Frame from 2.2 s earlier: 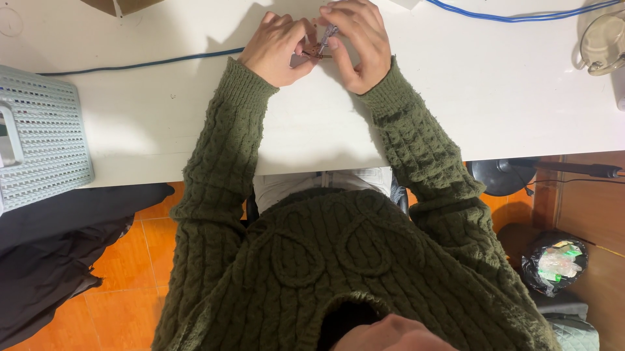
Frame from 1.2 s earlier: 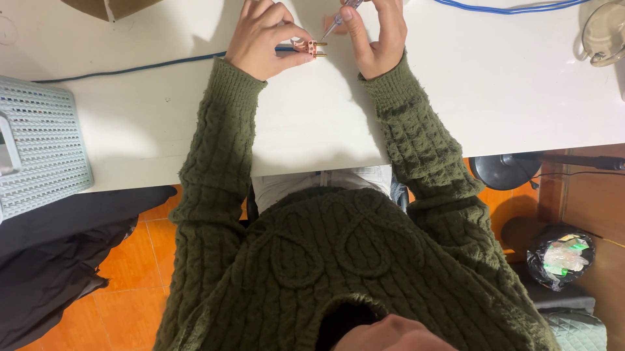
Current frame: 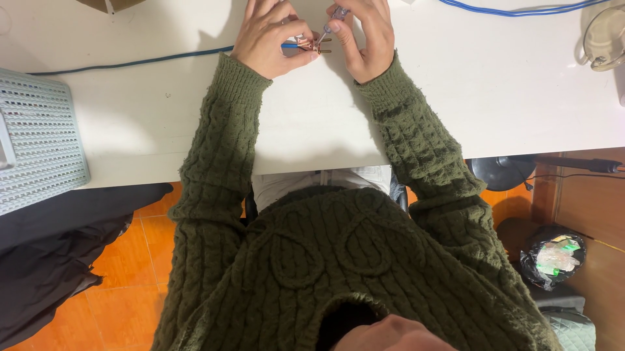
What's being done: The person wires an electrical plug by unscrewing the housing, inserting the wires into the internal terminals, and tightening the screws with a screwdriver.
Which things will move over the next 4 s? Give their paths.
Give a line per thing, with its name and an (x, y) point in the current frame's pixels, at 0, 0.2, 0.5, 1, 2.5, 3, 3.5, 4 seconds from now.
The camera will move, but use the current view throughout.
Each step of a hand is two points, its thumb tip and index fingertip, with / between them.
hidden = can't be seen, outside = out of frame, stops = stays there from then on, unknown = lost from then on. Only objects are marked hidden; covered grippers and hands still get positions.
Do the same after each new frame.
pink plug with blue cord: (310, 45) (309, 45) (310, 45) (310, 44) (311, 41) (313, 36) (304, 27) (308, 13)
small clear-handled screwdriver: (332, 22) (332, 23) (330, 25) (330, 30) outside (363, 12) (334, 38) (337, 20)
pink plug cover: (341, 20) (341, 20) (341, 20) (341, 20) (341, 20) (337, 6) (304, 24) (304, 11)
left hand: (317, 51)/(306, 44) (316, 52)/(306, 44) (316, 52)/(304, 44) (318, 53)/(305, 47) (310, 54)/(306, 34) (305, 43)/(301, 29) (309, 40)/(301, 5) (301, 13)/outside
right hand: (338, 22)/(335, 4) (337, 22)/(334, 4) (335, 27)/(330, 7) (325, 29)/(325, 10) (363, 2)/outside (331, 19)/outside (306, 38)/(313, 15) (325, 7)/outside

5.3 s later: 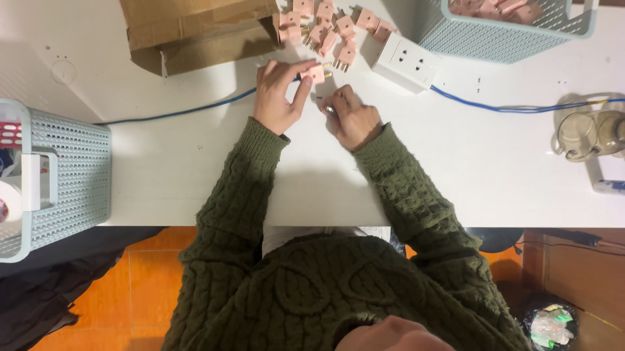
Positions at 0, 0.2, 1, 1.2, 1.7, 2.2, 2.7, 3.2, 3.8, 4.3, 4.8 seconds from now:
pink plug with blue cord: (314, 74) (321, 94) (328, 99) (328, 97) (308, 61) (309, 68) (308, 73) (310, 74) (309, 77) (315, 78) (320, 77)
small clear-handled screwdriver: (329, 109) (339, 111) (353, 105) (356, 105) (337, 104) (329, 98) (321, 99) (321, 97) (324, 97) (329, 93) (329, 93)
pink plug cover: (314, 73) (321, 93) (328, 99) (328, 97) (308, 62) (309, 69) (309, 74) (310, 75) (310, 77) (315, 78) (321, 78)
left hand: (310, 78)/(316, 65) (317, 97)/(324, 83) (334, 112)/(337, 92) (324, 101)/(322, 94) (303, 73)/(299, 63) (304, 78)/(301, 69) (304, 83)/(302, 71) (304, 85)/(302, 74) (305, 85)/(301, 77) (314, 91)/(311, 82) (314, 83)/(315, 83)
right hand: (328, 108)/(326, 107) (328, 109)/(326, 104) (332, 99)/(343, 77) (339, 95)/(352, 69) (322, 99)/(326, 92) (318, 95)/(324, 95) (314, 98)/(320, 95) (316, 98)/(322, 97) (322, 90)/(324, 90) (323, 82)/(326, 83) (324, 88)/(325, 83)

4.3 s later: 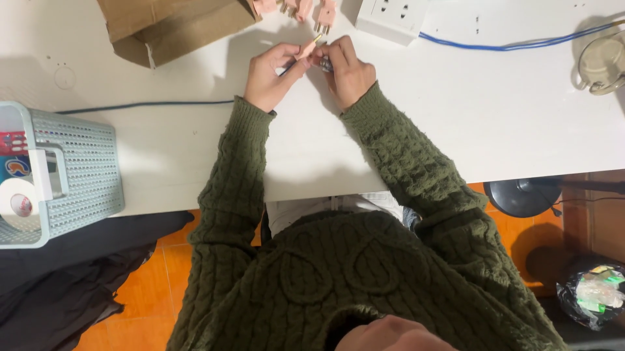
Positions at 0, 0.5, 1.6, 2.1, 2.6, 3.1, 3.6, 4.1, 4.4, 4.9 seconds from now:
pink plug with blue cord: (308, 50) (312, 47) (267, 17) (281, 29) (282, 25) (296, 35) (298, 34) (298, 30) (296, 30) (296, 37)
small clear-handled screwdriver: (325, 64) (325, 64) (319, 40) (314, 55) (312, 46) (327, 46) stops
pink plug cover: (308, 50) (312, 47) (267, 17) (281, 29) (282, 25) (296, 35) (298, 34) (298, 30) (296, 30) (296, 37)
left hand: (308, 63)/(305, 55) (306, 54)/(308, 55) (256, 24)/(262, 24) (271, 34)/(275, 34) (279, 37)/(275, 38) (291, 44)/(287, 43) (293, 42)/(290, 40) (293, 39)/(291, 37) (292, 40)/(289, 39) (294, 46)/(290, 39)
right hand: (318, 54)/(320, 54) (320, 60)/(319, 54) (333, 46)/(334, 33) (325, 57)/(325, 45) (329, 51)/(327, 40) (331, 47)/(333, 40) (335, 46)/(328, 39) (328, 48)/(332, 36) (331, 47)/(331, 39) (332, 49)/(333, 45)

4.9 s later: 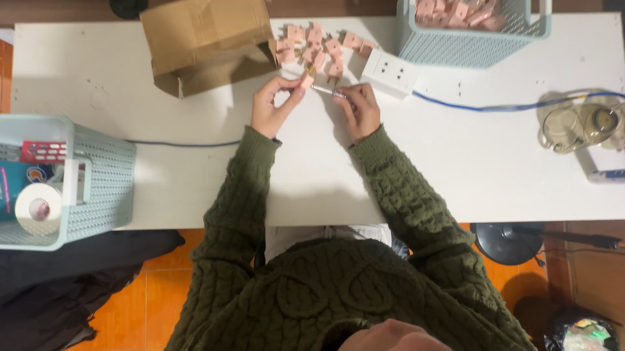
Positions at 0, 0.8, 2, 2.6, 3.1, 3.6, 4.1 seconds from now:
pink plug with blue cord: (307, 82) (308, 86) (297, 63) (276, 63) (289, 89) (299, 103) (296, 96)
pink plug cover: (307, 82) (308, 86) (297, 63) (276, 63) hidden hidden hidden
white socket box with blue cord: (389, 73) (389, 73) (389, 73) (393, 62) (316, 118) (320, 111) (313, 112)
left hand: (304, 89)/(301, 82) (301, 91)/(302, 86) (290, 71)/(294, 67) (261, 64)/(274, 62) (273, 82)/(289, 91) (298, 103)/(302, 99) (292, 97)/(292, 92)
right hand: (337, 94)/(337, 90) (333, 103)/(335, 100) (331, 93)/(330, 81) (378, 75)/(406, 43) (307, 132)/(316, 95) (300, 126)/(310, 95) (296, 121)/(304, 96)

